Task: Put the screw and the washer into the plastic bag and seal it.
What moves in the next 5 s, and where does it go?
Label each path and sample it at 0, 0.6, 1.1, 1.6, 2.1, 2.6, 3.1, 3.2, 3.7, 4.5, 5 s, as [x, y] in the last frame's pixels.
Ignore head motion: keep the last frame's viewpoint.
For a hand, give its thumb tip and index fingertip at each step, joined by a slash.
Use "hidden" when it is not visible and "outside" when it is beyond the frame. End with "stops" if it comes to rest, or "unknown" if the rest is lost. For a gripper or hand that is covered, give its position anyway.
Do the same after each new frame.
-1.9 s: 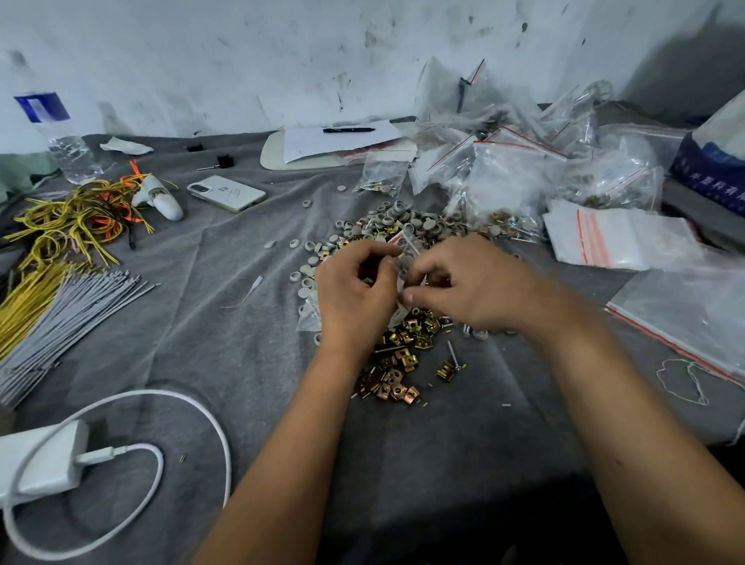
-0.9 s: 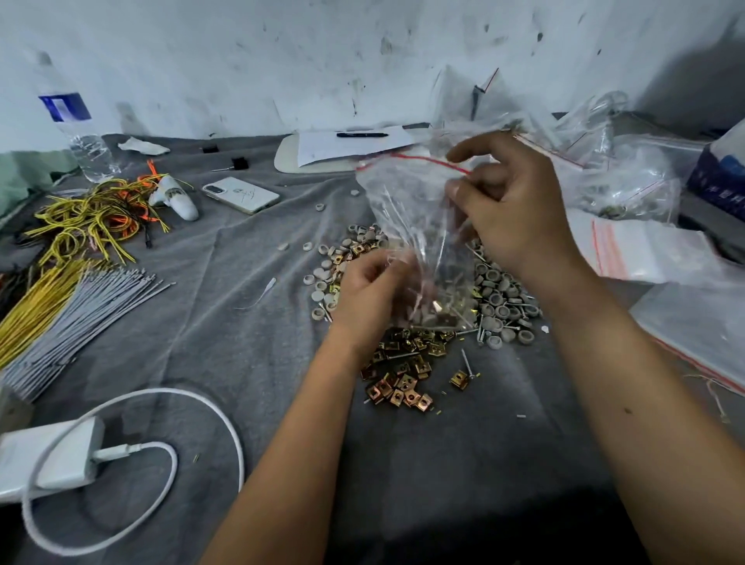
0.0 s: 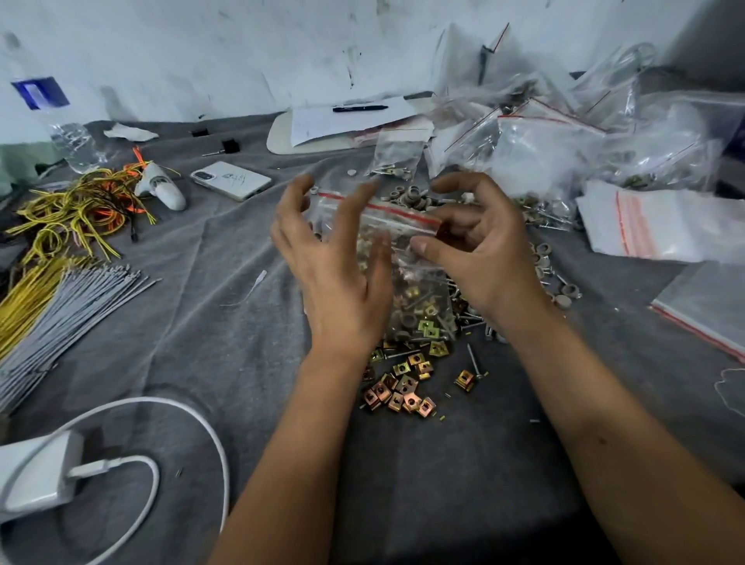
clear zip bag with red seal: [402, 266] [403, 281] [405, 284] [400, 272] [409, 293] [413, 299] [411, 301] [409, 297] stops
left hand: [378, 232]/[366, 191] [374, 228]/[374, 235] [403, 234]/[379, 213] [355, 238]/[337, 227] [394, 254]/[385, 239] [390, 259]/[384, 261] [397, 257]/[388, 257] [394, 255]/[383, 254] [387, 251]/[379, 252] [389, 251]/[385, 251] [394, 247]/[389, 243]
right hand: [412, 245]/[432, 194] [401, 251]/[407, 247] [426, 222]/[418, 221] [449, 207]/[438, 211] [410, 247]/[399, 243] [408, 251]/[406, 243] [411, 249]/[409, 247] [417, 243]/[415, 241] [427, 235]/[425, 233] [427, 238]/[423, 234] [421, 248]/[420, 237]

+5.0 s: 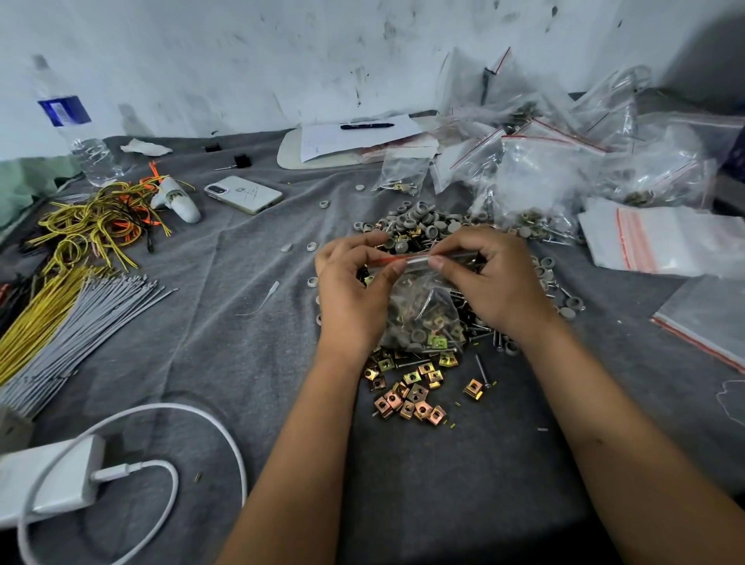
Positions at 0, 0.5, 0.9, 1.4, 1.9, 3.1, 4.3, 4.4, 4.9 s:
clear zip bag with red seal: [417, 305] [415, 301] [413, 299] [415, 301] [446, 223] [555, 172] stops
clear zip bag with red seal: hidden hidden hidden hidden hidden outside [363, 272] [363, 274] [337, 274]
left hand: [405, 260]/[400, 257] [396, 257]/[394, 258] [386, 256]/[385, 258] [401, 255]/[394, 258] [427, 255]/[427, 254] [692, 288]/[662, 304] [315, 275]/[302, 237] [308, 277]/[305, 245] [417, 263]/[400, 261]
right hand: [431, 261]/[430, 251] [438, 255]/[435, 250] [437, 257]/[436, 246] [436, 255]/[434, 246] [526, 189]/[526, 185] [692, 327]/[732, 338] [397, 245]/[411, 265] [400, 257]/[401, 270] [398, 259]/[406, 271]

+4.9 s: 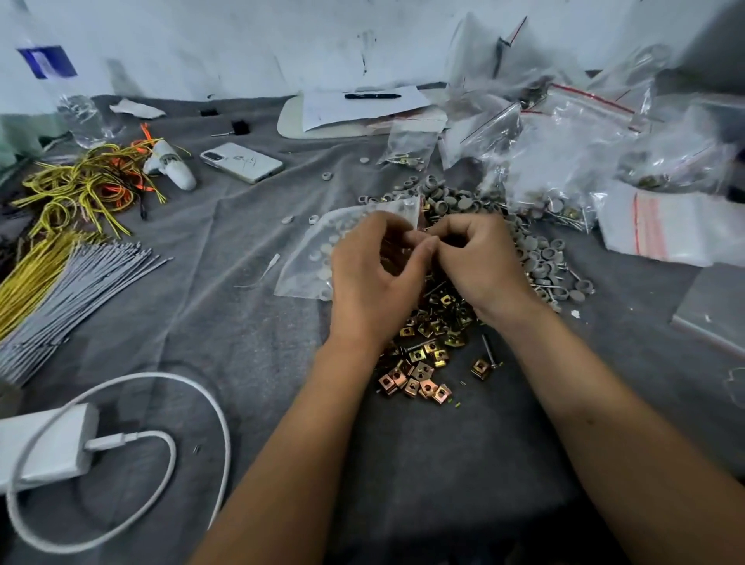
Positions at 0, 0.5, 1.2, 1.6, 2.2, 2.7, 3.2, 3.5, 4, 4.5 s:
clear zip bag with red seal: [343, 247] [358, 242] [377, 203] [320, 211] [313, 220] [323, 219] [329, 221] [336, 226] [344, 222] [342, 220]
left hand: [428, 238]/[410, 236] [411, 245]/[408, 266] [370, 234]/[367, 238] [321, 226]/[323, 226] [291, 234]/[295, 229] [305, 225]/[315, 220] [306, 231]/[308, 227] [317, 233]/[322, 227] [362, 241]/[362, 239] [354, 241]/[361, 239]
right hand: [406, 234]/[415, 246] [414, 228]/[419, 247] [438, 225]/[451, 220] [398, 274]/[391, 259] [380, 286]/[386, 260] [352, 296]/[354, 282] [330, 324]/[344, 309] [342, 314]/[349, 310] [381, 242]/[374, 235] [376, 266]/[377, 235]

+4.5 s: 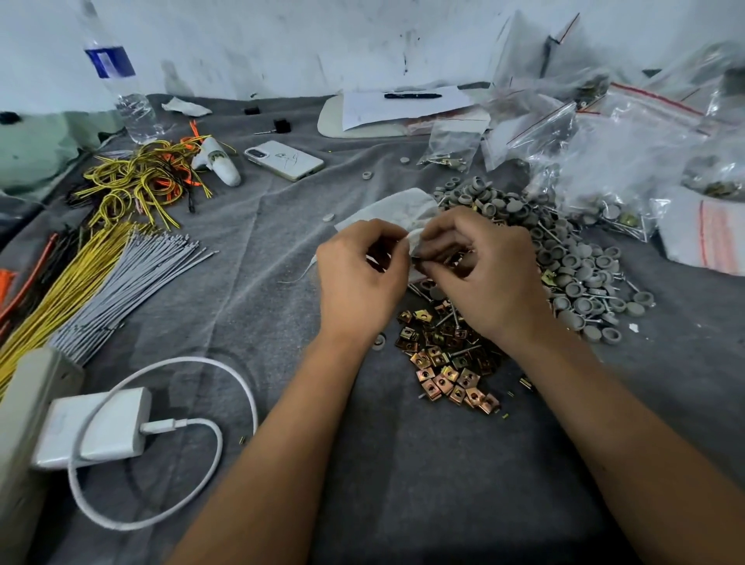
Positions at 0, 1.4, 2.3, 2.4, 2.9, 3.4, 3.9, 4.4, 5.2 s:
clear zip bag with red seal: [390, 219] [382, 217] [376, 216] [382, 217] [390, 209] [384, 216] [378, 214] [372, 210] [383, 208]
left hand: [400, 242]/[407, 240] [358, 230]/[367, 226] [353, 228]/[362, 225] [366, 232]/[373, 226] [385, 239]/[404, 221] [412, 244]/[415, 250] [401, 242]/[411, 252] [408, 255]/[412, 215] [359, 232]/[362, 228]
right hand: [422, 267]/[425, 236] [428, 263]/[421, 242] [409, 265]/[412, 244] [410, 264]/[429, 255] [431, 248]/[423, 238] [438, 244]/[430, 240] [423, 258]/[420, 232] [429, 246]/[421, 230] [444, 250]/[439, 221]

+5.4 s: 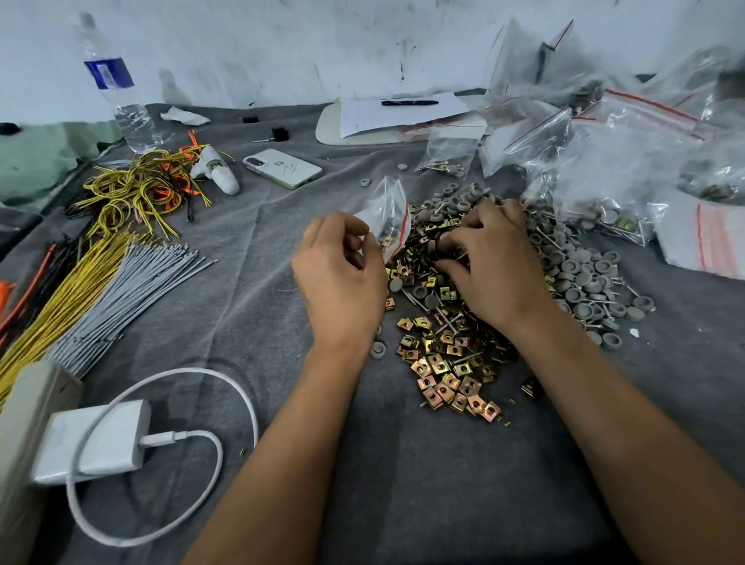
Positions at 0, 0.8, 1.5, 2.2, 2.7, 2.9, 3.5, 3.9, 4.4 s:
clear zip bag with red seal: [384, 217] [382, 215] [390, 217] [400, 228] [308, 169] [309, 171] [350, 242] [354, 246] [387, 248]
left hand: [364, 240]/[366, 238] [358, 238]/[365, 234] [393, 246]/[396, 246] [388, 238]/[392, 238] [269, 199]/[274, 198] [308, 201]/[311, 204] [412, 247]/[415, 250] [425, 259]/[427, 257] [383, 240]/[388, 241]
right hand: [439, 263]/[446, 242] [420, 278]/[418, 261] [421, 270]/[420, 254] [434, 246]/[434, 233] [409, 294]/[419, 275] [415, 291]/[420, 269] [425, 268]/[413, 254] [438, 266]/[427, 265] [446, 251]/[444, 234]

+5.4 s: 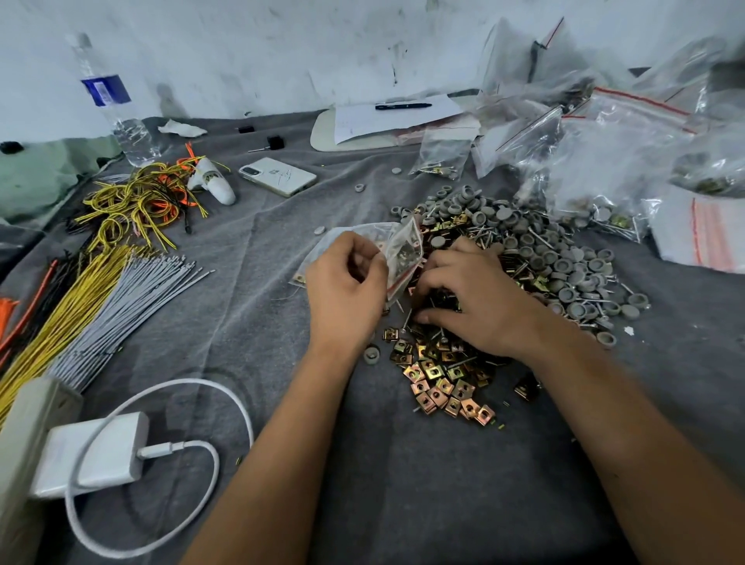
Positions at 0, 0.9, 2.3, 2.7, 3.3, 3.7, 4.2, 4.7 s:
clear zip bag with red seal: [372, 250] [371, 244] [371, 240] [362, 240] [357, 235] [364, 235] [360, 240] [359, 233]
left hand: [374, 262]/[381, 262] [349, 239]/[353, 242] [355, 245]/[360, 245] [340, 236]/[344, 235] [398, 258]/[401, 256] [332, 234]/[337, 233] [325, 233]/[329, 236] [394, 259]/[396, 256]
right hand: [413, 317]/[413, 302] [392, 292]/[402, 277] [389, 283]/[399, 275] [364, 347]/[367, 334] [405, 275]/[404, 257] [411, 251]/[420, 244] [371, 335]/[369, 318] [413, 267]/[407, 248]

